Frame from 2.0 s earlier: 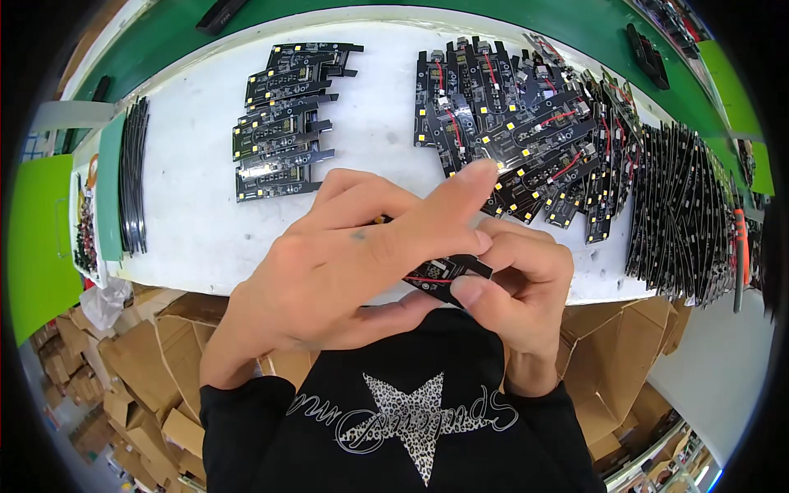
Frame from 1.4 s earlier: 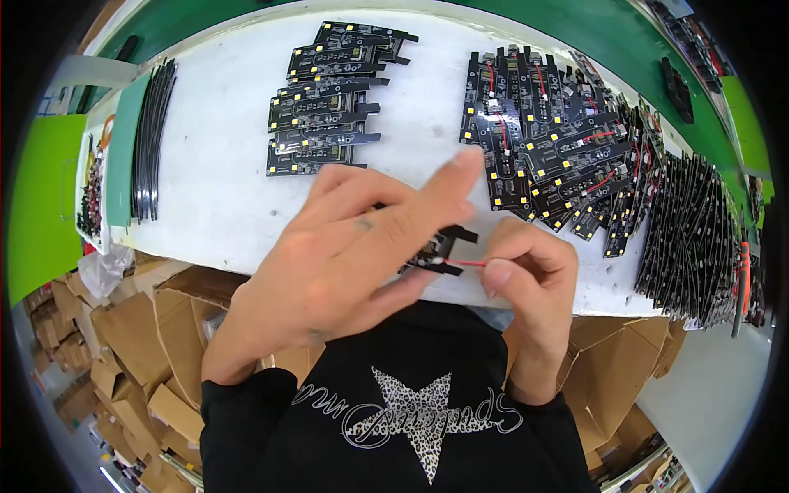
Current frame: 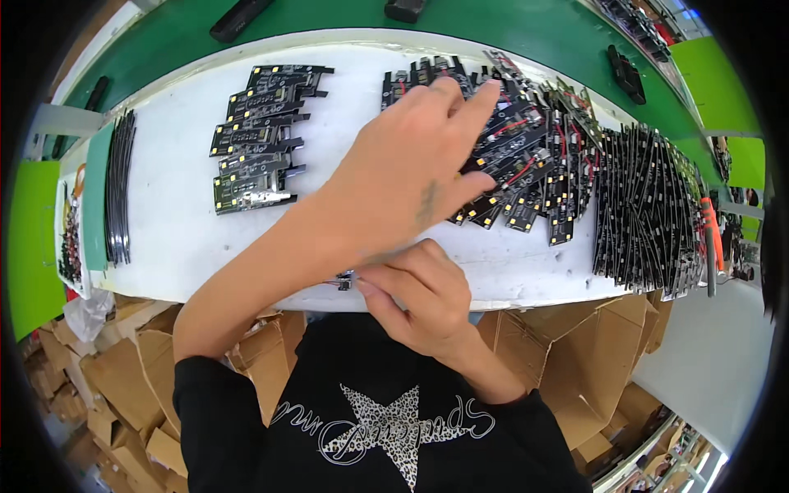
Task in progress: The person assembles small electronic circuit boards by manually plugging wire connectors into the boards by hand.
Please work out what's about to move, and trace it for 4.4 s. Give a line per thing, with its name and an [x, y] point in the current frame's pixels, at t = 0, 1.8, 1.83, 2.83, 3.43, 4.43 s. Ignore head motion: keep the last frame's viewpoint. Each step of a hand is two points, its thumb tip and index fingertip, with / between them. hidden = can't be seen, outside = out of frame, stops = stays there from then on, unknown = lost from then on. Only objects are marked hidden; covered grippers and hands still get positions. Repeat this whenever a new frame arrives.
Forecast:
black LED circuit board: hidden [374, 278] [369, 276] [266, 231] stops
black LED circuit board: hidden [496, 201] [496, 201] [496, 201] [514, 189] [384, 265]
red-black wire connector: hidden [387, 301] [387, 306] [330, 249] [330, 249] hidden
left hand: [474, 180]/[494, 91] [316, 288]/[375, 246] [315, 289]/[373, 247] [245, 260]/[255, 195] [477, 222]/[512, 175] [370, 282]/[421, 254]
right hand: [364, 283]/[364, 265] [408, 315]/[415, 308] [408, 318]/[412, 309] [396, 272]/[395, 246] [465, 315]/[481, 297] [432, 289]/[439, 275]

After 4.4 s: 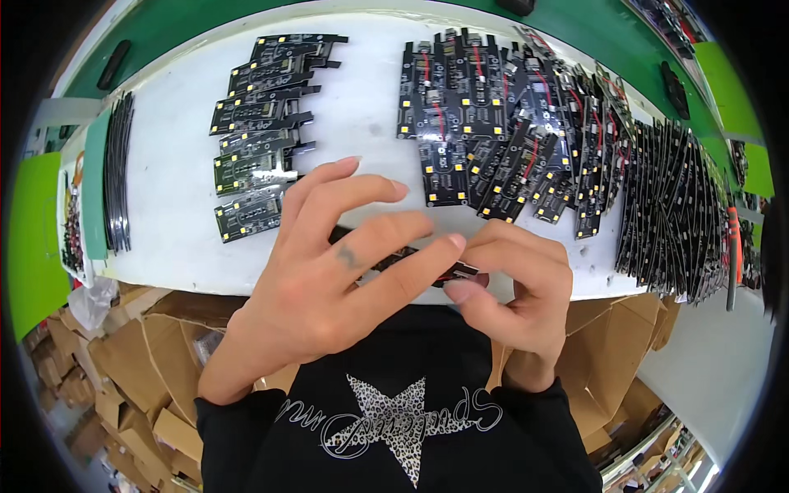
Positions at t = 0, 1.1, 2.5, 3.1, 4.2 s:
black LED circuit board: [401, 256] [200, 198] [305, 41] [287, 35] [287, 35]
red-black wire connector: [466, 274] [345, 234] [340, 225] [325, 226] hidden
left hand: [382, 270]/[441, 244] [241, 226]/[195, 150] [334, 50]/[327, 21] [489, 87]/[452, 29] [403, 261]/[497, 221]
right hand: [450, 282]/[459, 267] [375, 254]/[371, 241] [369, 244]/[367, 229] [356, 256]/[354, 241] [440, 260]/[453, 248]

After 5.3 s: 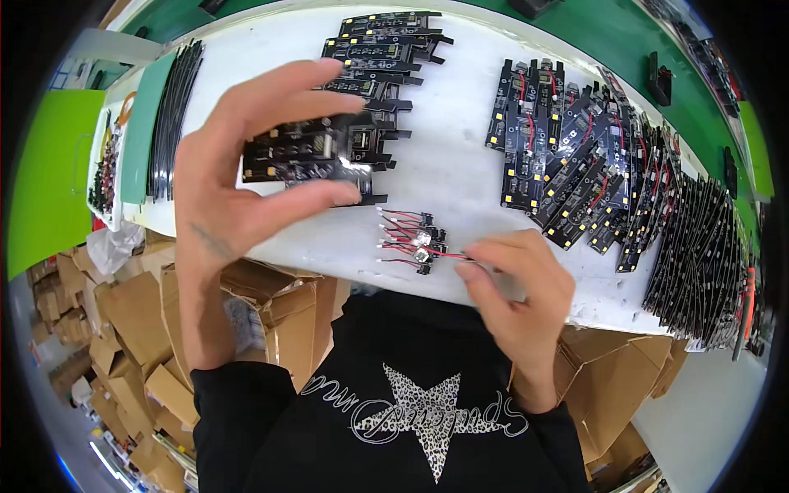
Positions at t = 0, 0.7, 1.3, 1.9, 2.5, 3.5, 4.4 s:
black LED circuit board: [308, 150] [363, 64] [369, 51] [369, 51] [369, 51] [369, 51] hidden
black LED circuit board: [524, 166] [524, 166] [527, 159] [541, 223] [497, 232] [426, 235] [350, 116]
red-black wire connector: [454, 255] [414, 225] [428, 235] hidden hidden hidden hidden
red-black wire connector: hidden hidden [528, 132] [558, 223] [520, 247] [523, 273] [424, 236]
left hand: [343, 197]/[321, 56] [381, 97]/[395, 10] [515, 163]/[541, 111] [518, 217]/[596, 176] [466, 248]/[553, 203] [398, 247]/[467, 197] [352, 142]/[378, 62]
right hand: [459, 264]/[476, 250] [438, 245]/[445, 228] [470, 276]/[481, 265] [558, 244]/[569, 223] [511, 272]/[523, 258] [526, 287]/[532, 271] [456, 253]/[463, 229]

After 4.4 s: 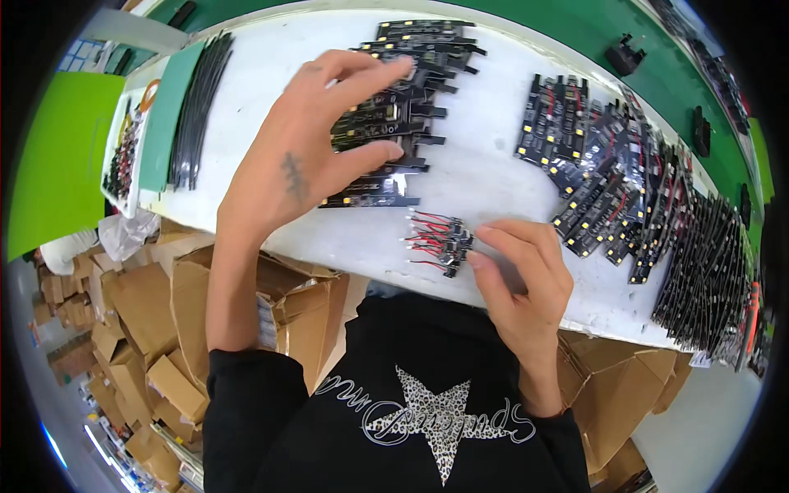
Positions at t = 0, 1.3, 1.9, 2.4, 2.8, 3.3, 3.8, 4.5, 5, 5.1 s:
black LED circuit board: [376, 118] [356, 100] [356, 100] [356, 100] hidden hidden hidden hidden hidden hidden
black LED circuit board: hidden [567, 237] [528, 251] [487, 264] [321, 158] [357, 112] [390, 77] stops
black LED circuit board: hidden hidden hidden hidden hidden hidden [578, 166] [554, 245] [545, 244] [541, 246]
red-black wire connector: hidden [581, 271] [558, 291] [536, 308] [461, 239] [435, 232] hidden hidden hidden hidden
left hand: [378, 144]/[409, 67] [550, 257]/[617, 241] [500, 279]/[564, 256] [469, 289]/[519, 251] [335, 194]/[343, 127] [363, 138]/[383, 76] [572, 192]/[561, 149] [504, 229]/[508, 218] [491, 264]/[557, 245] [490, 272]/[553, 253]
right hand: [474, 257]/[483, 234] [561, 281]/[574, 275] [541, 284]/[551, 280] [538, 308]/[539, 296] [476, 258]/[487, 239] [467, 259]/[471, 236] [464, 301]/[483, 287] [547, 273]/[566, 247] [530, 275]/[546, 274] [527, 283]/[544, 284]

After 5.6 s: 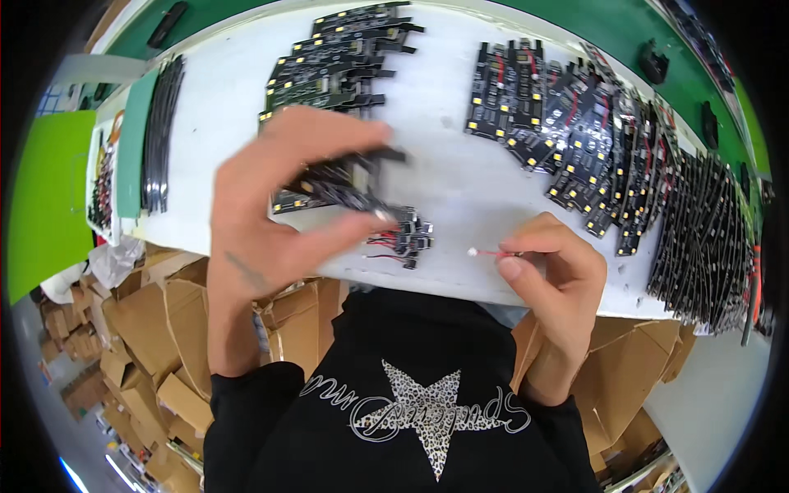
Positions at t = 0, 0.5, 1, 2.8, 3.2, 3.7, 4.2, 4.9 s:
black LED circuit board: [339, 179] [256, 155] [303, 146] [308, 138] [308, 138] [308, 138] [308, 138] hidden
black LED circuit board: hidden hidden hidden [518, 202] [482, 213] [469, 258] [453, 297] [267, 155]
red-black wire connector: [496, 253] [388, 253] [394, 257] hidden hidden hidden hidden hidden
red-black wire connector: hidden hidden hidden [527, 183] [509, 224] [493, 274] [474, 322] [391, 212]
left hand: [360, 214]/[373, 135] [292, 175]/[282, 111] [334, 189]/[323, 117] [498, 200]/[504, 105] [476, 238]/[518, 163] [444, 285]/[518, 245] [435, 305]/[501, 258] [279, 183]/[272, 120]
right hand: [493, 275]/[501, 255] [410, 265]/[405, 253] [424, 275]/[413, 262] [487, 240]/[500, 239] [517, 251]/[519, 231] [495, 283]/[508, 277] [491, 317]/[500, 307] [421, 227]/[418, 209]

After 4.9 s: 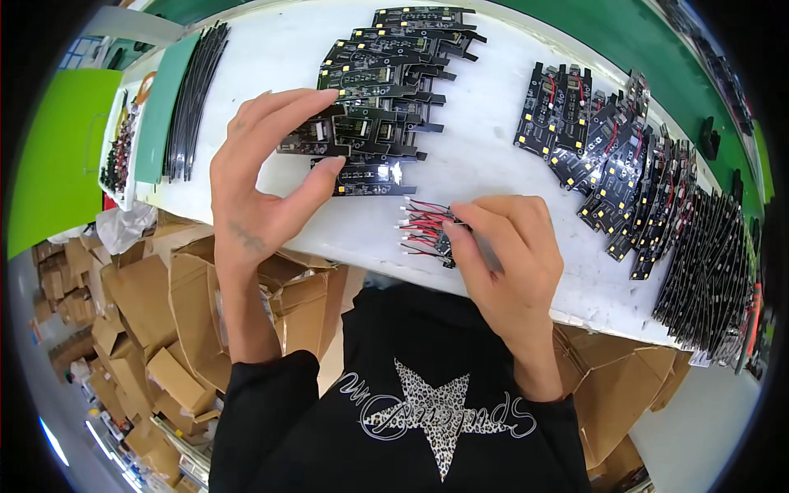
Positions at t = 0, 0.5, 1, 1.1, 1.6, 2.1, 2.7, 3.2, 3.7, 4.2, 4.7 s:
black LED circuit board: [323, 132] [351, 116] [369, 96] [369, 96] [369, 96] [369, 96] [369, 96] hidden hidden hidden hidden
black LED circuit board: hidden hidden hidden hidden [606, 135] [578, 242] [549, 262] [336, 90] [407, 54] hidden hidden
black LED circuit board: hidden hidden [654, 105] [654, 105] [654, 105] [654, 105] [654, 105] [654, 105] [654, 105] [653, 109] [633, 78]
red-black wire connector: hidden hidden hidden hidden [614, 135] [596, 269] [554, 292] [474, 240] [443, 226] hidden hidden
left hand: [325, 163]/[332, 98] [350, 140]/[374, 75] [516, 160]/[552, 95] [558, 162]/[579, 93] [579, 154]/[616, 113] [539, 247]/[627, 248] [510, 269]/[596, 267] [326, 125]/[376, 50] [422, 57]/outside [660, 121]/[654, 84] [604, 97]/[649, 65]
right hand: [459, 228]/[462, 210] [451, 271]/[442, 244] [451, 286]/[459, 272] [455, 287]/[462, 275] [480, 296]/[489, 285] [593, 274]/[596, 257] [564, 292]/[570, 288] [483, 256]/[496, 240] [465, 265]/[469, 248] [454, 261]/[468, 251] [507, 256]/[514, 240]

